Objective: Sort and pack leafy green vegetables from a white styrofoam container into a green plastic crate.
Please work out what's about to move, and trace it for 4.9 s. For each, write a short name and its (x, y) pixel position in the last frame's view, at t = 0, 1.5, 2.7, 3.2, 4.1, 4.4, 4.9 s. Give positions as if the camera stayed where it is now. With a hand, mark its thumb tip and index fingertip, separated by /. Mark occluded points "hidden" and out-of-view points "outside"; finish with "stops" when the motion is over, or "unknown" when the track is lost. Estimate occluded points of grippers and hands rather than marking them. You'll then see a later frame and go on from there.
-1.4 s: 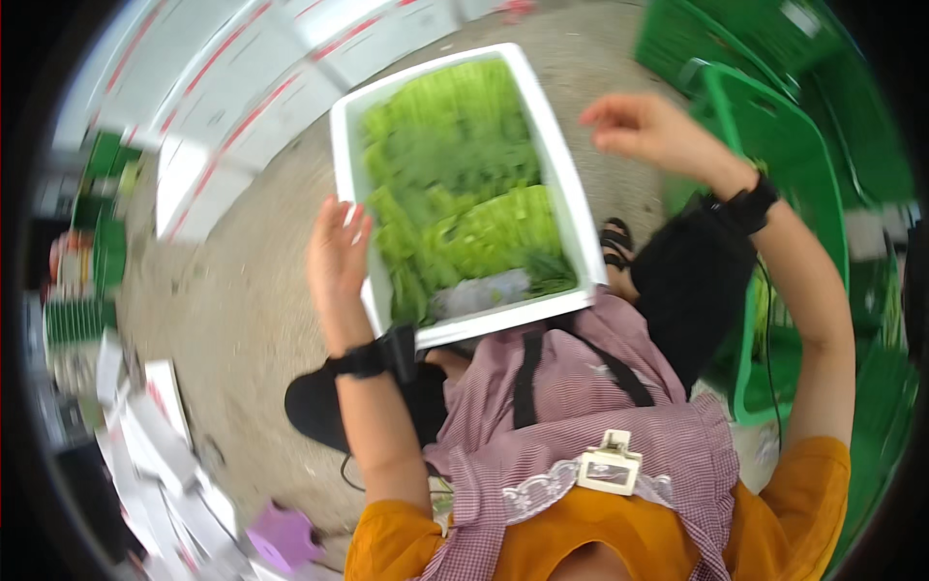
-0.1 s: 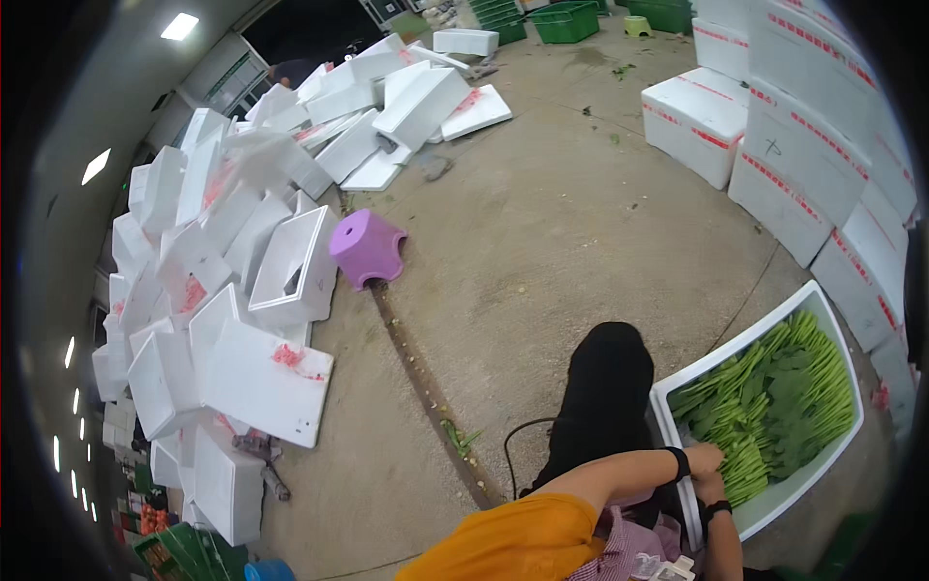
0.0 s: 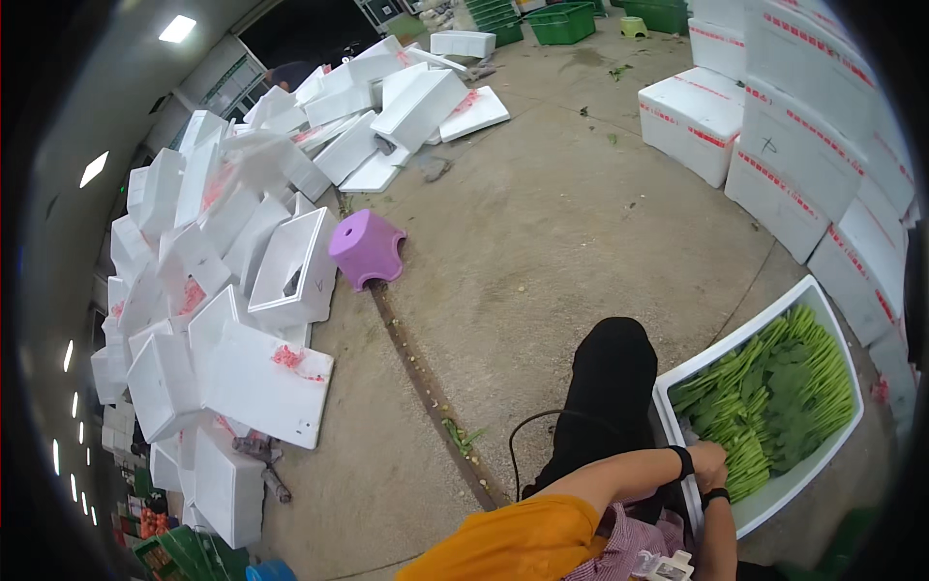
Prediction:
white styrofoam box: (758, 410) (758, 410) (743, 438) stops
small bunch of leafy greens: (741, 402) (741, 402) (716, 400) (761, 388) (727, 398) stops
left hand: (699, 486)/(712, 465) (689, 218)/(695, 227) (687, 404)/(681, 393) stops
right hand: (692, 465)/(699, 454) (729, 510)/(742, 497) (732, 361)/(743, 364) (776, 360)/(787, 358) (710, 384)/(741, 397) (710, 382)/(718, 383) (708, 381)/(723, 380)

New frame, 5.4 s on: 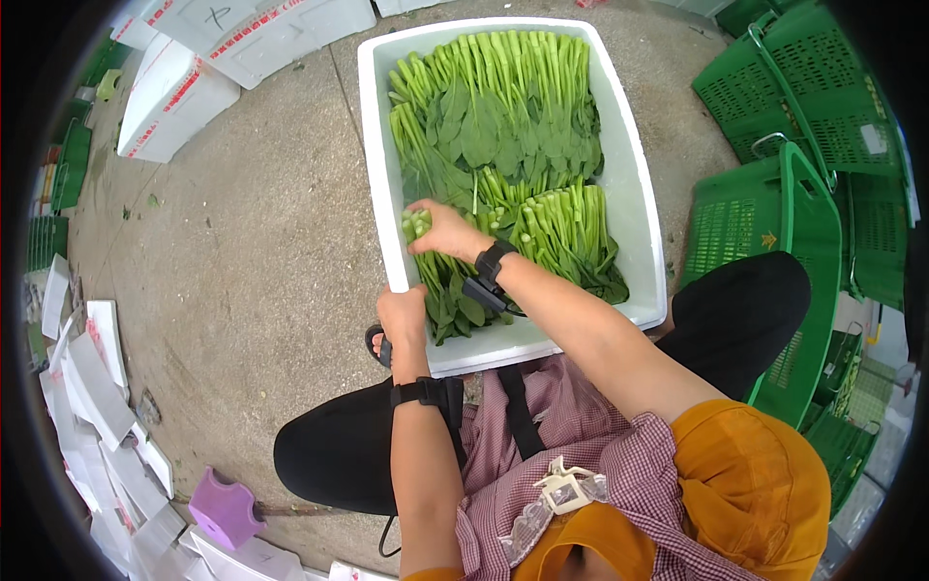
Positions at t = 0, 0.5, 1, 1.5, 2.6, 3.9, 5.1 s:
small bunch of leafy greens: (438, 264) (496, 231) (552, 256) (535, 268) (845, 301) hidden hidden
left hand: (419, 289)/(409, 286) (420, 281)/(407, 280) (554, 255)/(488, 178) (531, 233)/(524, 195) (528, 221)/(502, 207) (570, 243)/(540, 228) (456, 127)/(420, 141)
right hand: (412, 250)/(411, 209) (508, 172)/(504, 129) (560, 195)/(548, 140) (482, 232)/(519, 113) (833, 299)/(838, 278) (718, 244)/(732, 238) (571, 140)/(593, 151)

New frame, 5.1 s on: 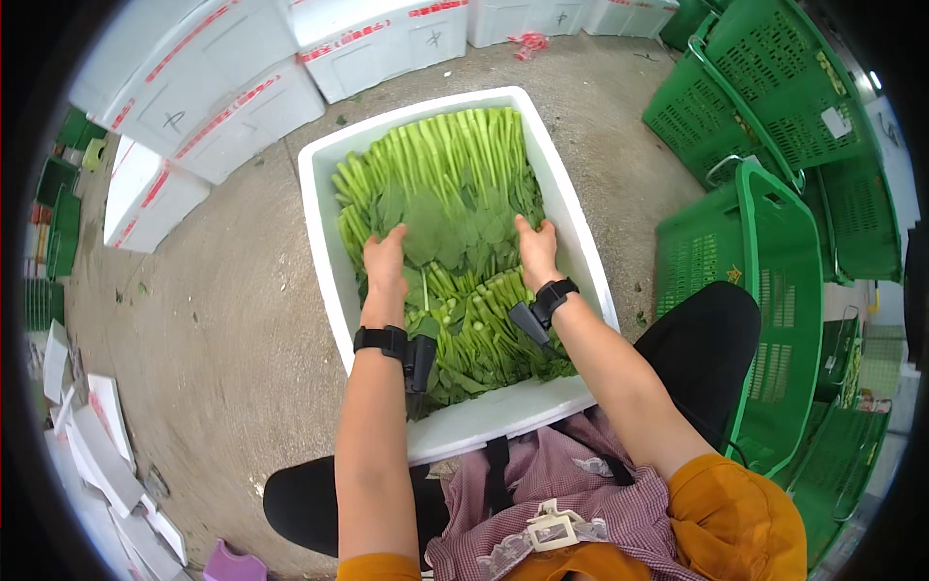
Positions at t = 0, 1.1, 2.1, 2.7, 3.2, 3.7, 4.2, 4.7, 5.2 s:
wide bundle of leafy greens: (443, 192) (448, 187) (447, 188) (452, 183) (475, 182) (500, 197) hidden (845, 317) (780, 311)
left hand: (401, 224)/(373, 237) (407, 204)/(402, 221) (379, 199)/(388, 212) (422, 191)/(423, 200) (408, 199)/(415, 201) (326, 229)/(353, 208) unknown
right hand: (518, 215)/(544, 219) (512, 195)/(538, 206) (531, 175)/(523, 185) (488, 186)/(498, 193) (520, 164)/(510, 172) (585, 141)/(551, 149) unknown

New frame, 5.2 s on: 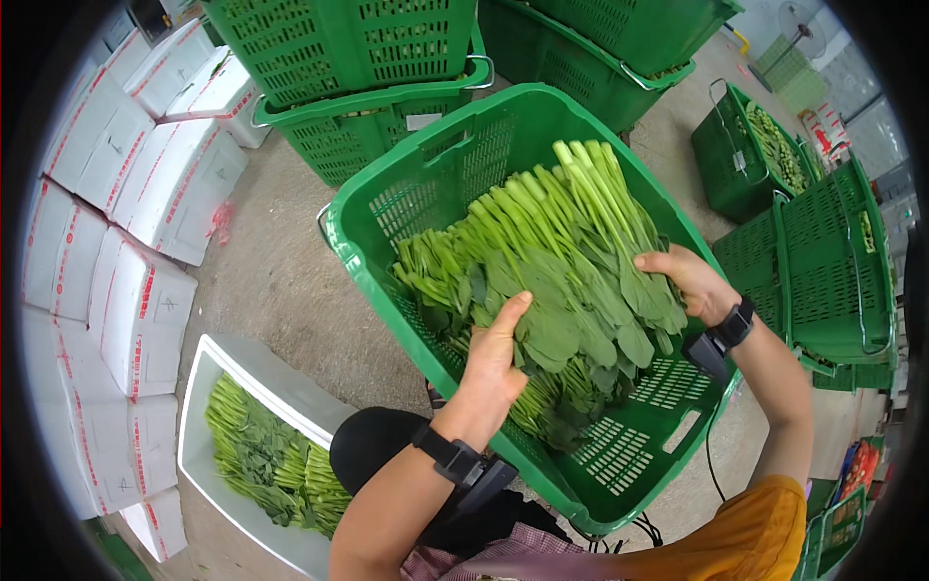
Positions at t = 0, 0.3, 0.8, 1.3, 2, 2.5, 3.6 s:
wide bundle of leafy greens: (559, 261) (508, 226) (478, 247) (479, 245) (466, 361) hidden hidden
left hand: (527, 294)/(530, 294) (486, 257)/(467, 265) (442, 239)/(412, 247) (202, 388)/(212, 365) outside/(215, 565) (324, 519)/(324, 517) (339, 510)/(321, 515)
right hand: (638, 264)/(622, 247) (583, 214)/(575, 194) (492, 251)/(511, 213) (425, 315)/(425, 259) (268, 290)/(246, 244) (345, 466)/(324, 455) (317, 508)/(302, 482)

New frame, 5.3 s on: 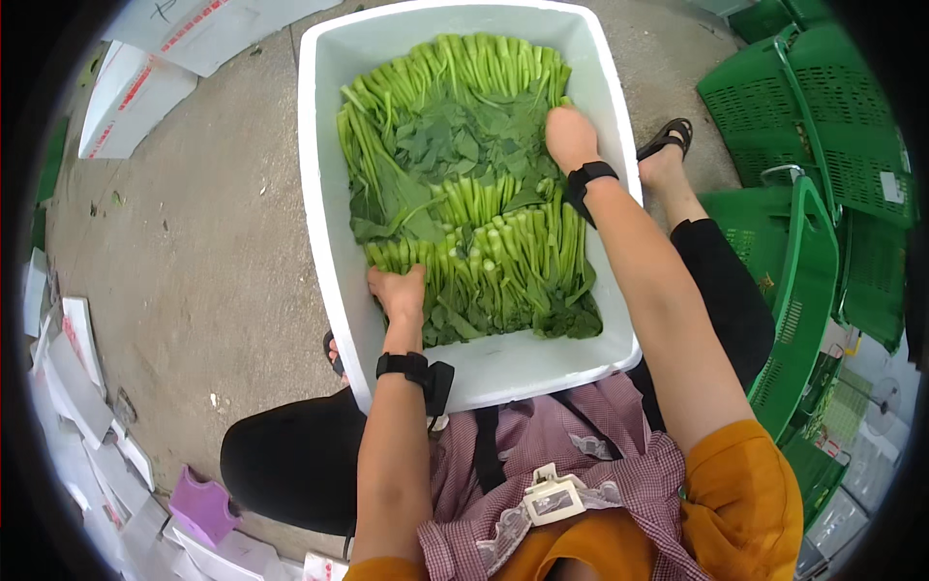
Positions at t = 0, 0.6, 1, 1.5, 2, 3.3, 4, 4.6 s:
left hand: (413, 272)/(368, 273) (435, 267)/(377, 272) (431, 269)/(377, 282) (437, 273)/(384, 273) (442, 281)/(383, 272) (438, 287)/(402, 280) (442, 276)/(392, 274) (503, 250)/(485, 211)
right hand: (554, 127)/(553, 128) (682, 82)/(681, 82) (665, 144)/(665, 126) (553, 292)/(574, 275) (544, 286)/(561, 269) (535, 299)/(573, 255) (540, 278)/(560, 257) (527, 234)/(542, 193)

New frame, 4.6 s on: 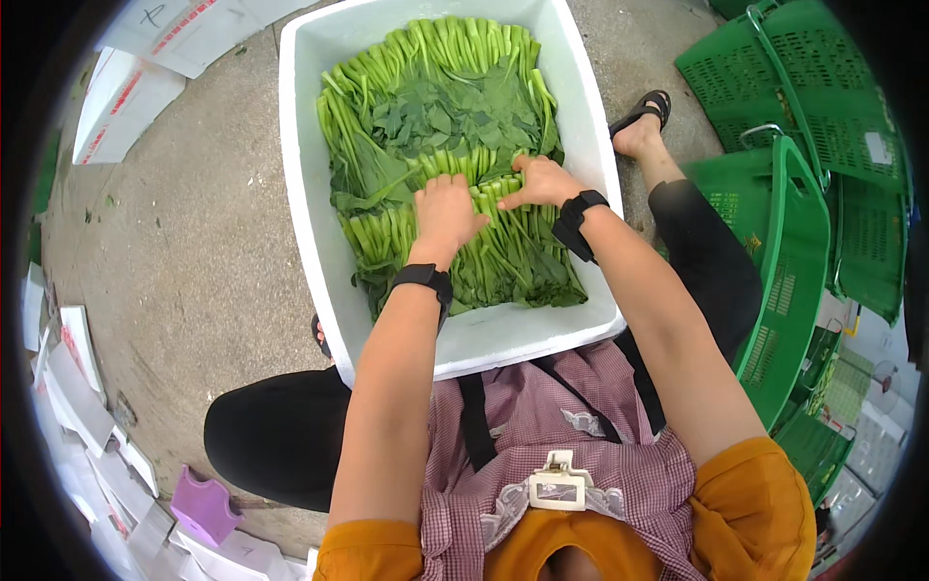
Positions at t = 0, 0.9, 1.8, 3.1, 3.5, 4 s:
thick bundle of leafy greens: (515, 235) (506, 233) (496, 247) (478, 243) (496, 242) (468, 222)
left hand: (476, 223)/(457, 186) (485, 241)/(471, 197) (468, 266)/(454, 215) (445, 298)/(420, 241) (478, 281)/(452, 241) (449, 265)/(427, 234)
right hand: (500, 206)/(514, 167) (495, 207)/(554, 172) (510, 256)/(519, 212) (509, 264)/(507, 215) (517, 266)/(517, 217) (496, 242)/(497, 203)

